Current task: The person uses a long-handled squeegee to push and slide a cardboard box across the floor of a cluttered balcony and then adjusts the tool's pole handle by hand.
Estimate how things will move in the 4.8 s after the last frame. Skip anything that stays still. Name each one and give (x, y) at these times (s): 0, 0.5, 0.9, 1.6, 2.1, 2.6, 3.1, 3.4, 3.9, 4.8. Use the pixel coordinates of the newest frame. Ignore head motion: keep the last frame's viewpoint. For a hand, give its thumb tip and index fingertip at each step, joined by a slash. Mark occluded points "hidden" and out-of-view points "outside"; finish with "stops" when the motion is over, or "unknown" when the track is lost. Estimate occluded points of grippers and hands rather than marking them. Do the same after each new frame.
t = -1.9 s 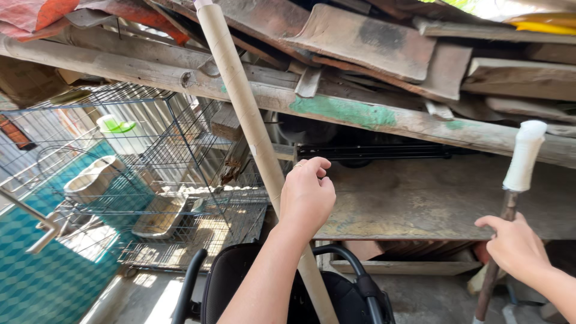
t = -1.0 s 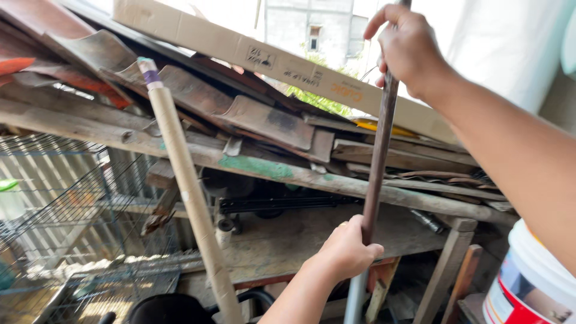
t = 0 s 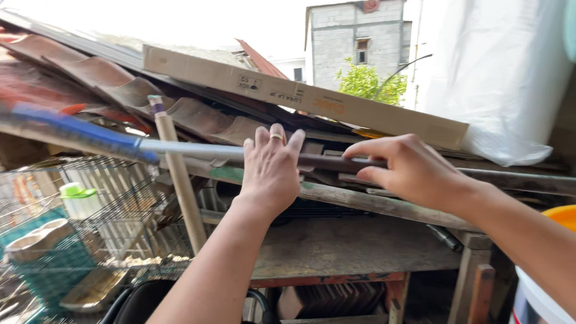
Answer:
long-handled broom with blue head: (347, 165) (381, 105) (381, 96) (380, 102) (374, 93) (362, 111) (357, 118) (334, 102) (297, 75) (264, 71)
left hand: (291, 167)/(297, 134) (258, 194)/(247, 155) (266, 200)/(251, 161) (291, 197)/(277, 159) (289, 201)/(275, 163) (289, 201)/(275, 162) (277, 202)/(260, 163) (254, 205)/(236, 166) (212, 203)/(191, 163) (178, 181)/(155, 142)
right hand: (357, 179)/(348, 156) (376, 113)/(371, 104) (381, 105)/(377, 96) (371, 111)/(365, 106) (373, 101)/(367, 93) (354, 114)/(348, 107) (346, 118)/(341, 109) (326, 106)/(322, 98) (293, 80)/(290, 74) (258, 74)/(256, 69)

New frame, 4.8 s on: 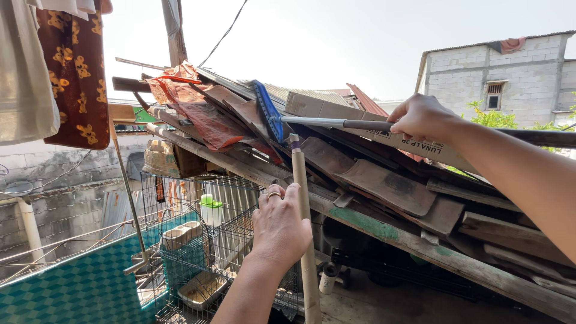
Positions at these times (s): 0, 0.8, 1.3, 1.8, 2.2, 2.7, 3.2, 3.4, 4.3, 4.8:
long-handled broom with blue head: (400, 128) (399, 111) (406, 128) (509, 187) outside outside outside outside outside hidden
left hand: (304, 223)/(292, 185) (313, 235)/(301, 195) (313, 241)/(301, 198) (373, 274)/(362, 227) (440, 323)/(427, 268) outside/(486, 292) outside/(446, 319) outside outside outside
right hand: (394, 130)/(390, 125) (395, 114)/(389, 109) (402, 130)/(397, 123) (501, 190)/(493, 176) outside outside outside outside outside unknown

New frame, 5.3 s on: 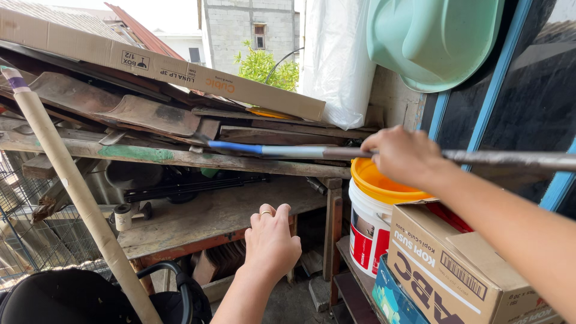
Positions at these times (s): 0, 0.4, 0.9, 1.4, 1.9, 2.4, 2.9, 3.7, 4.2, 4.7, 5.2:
long-handled broom with blue head: (383, 154) (433, 166) (423, 211) (431, 167) (426, 159) (463, 129) (466, 112) (456, 97) (432, 123) (449, 112) (461, 110)
left hand: (292, 240)/(284, 208) (317, 244)/(310, 211) (324, 261)/(315, 227) (310, 267)/(302, 231) (302, 259)/(293, 223) (279, 243)/(271, 214) (298, 233)/(287, 208) (330, 225)/(318, 200) (321, 229)/(311, 204) (324, 228)/(315, 204) (339, 233)/(328, 203)
right hand: (378, 161)/(364, 152) (450, 172)/(437, 157) (423, 218)/(411, 208) (440, 175)/(429, 163) (447, 171)/(433, 153) (475, 135)/(464, 125) (488, 117)/(473, 104) (481, 100)/(468, 89) (455, 127)/(440, 118) (469, 119)/(451, 111) (485, 117)/(469, 105)

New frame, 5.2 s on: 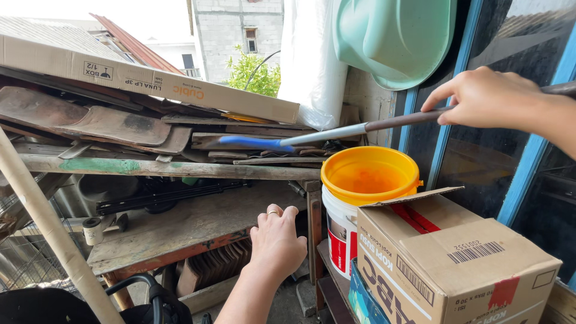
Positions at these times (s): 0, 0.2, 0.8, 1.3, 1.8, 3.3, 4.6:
long-handled broom with blue head: (423, 117) (437, 124) (395, 152) (358, 211) (389, 160) (374, 137) (362, 141)
left hand: (300, 242)/(292, 212) (308, 244)/(300, 216) (272, 267)/(260, 237) (232, 293)/(223, 256) (172, 322)/(166, 284) (229, 291)/(222, 261) (221, 306)/(216, 275)
right hand: (445, 124)/(431, 111) (449, 130)/(432, 121) (415, 161)/(399, 148) (374, 223)/(355, 210) (399, 168)/(390, 156) (388, 143)/(367, 137) (385, 147)/(367, 134)

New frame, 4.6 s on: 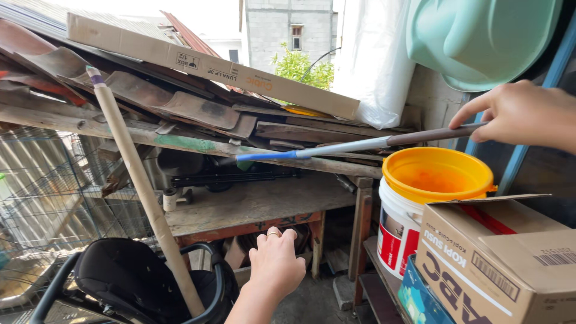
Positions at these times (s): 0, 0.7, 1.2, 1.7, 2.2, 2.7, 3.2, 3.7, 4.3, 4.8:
long-handled broom with blue head: (445, 133) (402, 168) (424, 188) (407, 202) (389, 235) (379, 306) outside (353, 293) stops
left hand: (296, 264)/(291, 238) (294, 270)/(288, 243) (293, 275)/(288, 251) (286, 282)/(278, 257) (353, 264)/(344, 232) outside outside/(339, 308) outside/(317, 306) outside/(302, 310) outside/(282, 313)
right hand: (477, 140)/(457, 126) (420, 176)/(403, 163) (440, 193)/(421, 185) (426, 205)/(408, 200) (422, 224)/(401, 223) (423, 270)/(434, 276) (412, 271)/(411, 279) (405, 280)/(408, 287) (387, 229)/(385, 239) (376, 247)/(387, 244)

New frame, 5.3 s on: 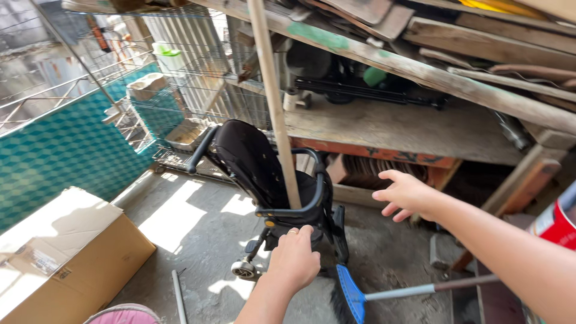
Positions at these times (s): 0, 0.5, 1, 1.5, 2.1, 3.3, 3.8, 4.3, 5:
long-handled broom with blue head: (468, 283) hidden hidden hidden (467, 266) (181, 206) (3, 243) (125, 159) (66, 222)
left hand: (314, 256)/(307, 231) (191, 215)/(188, 200) (118, 184)/(110, 175) (243, 157)/(240, 142) (403, 184)/(402, 167) (179, 213)/(182, 203) (30, 242)/(29, 236) (68, 243)/(66, 233) (53, 268)/(44, 261)
right hand: (375, 194)/(382, 177) (222, 145)/(234, 147) (161, 135)/(166, 114) (370, 173)/(375, 150) outside/(558, 262) (211, 209)/(205, 201) (45, 229)/(28, 226) (161, 151)/(151, 150) (93, 210)/(78, 212)

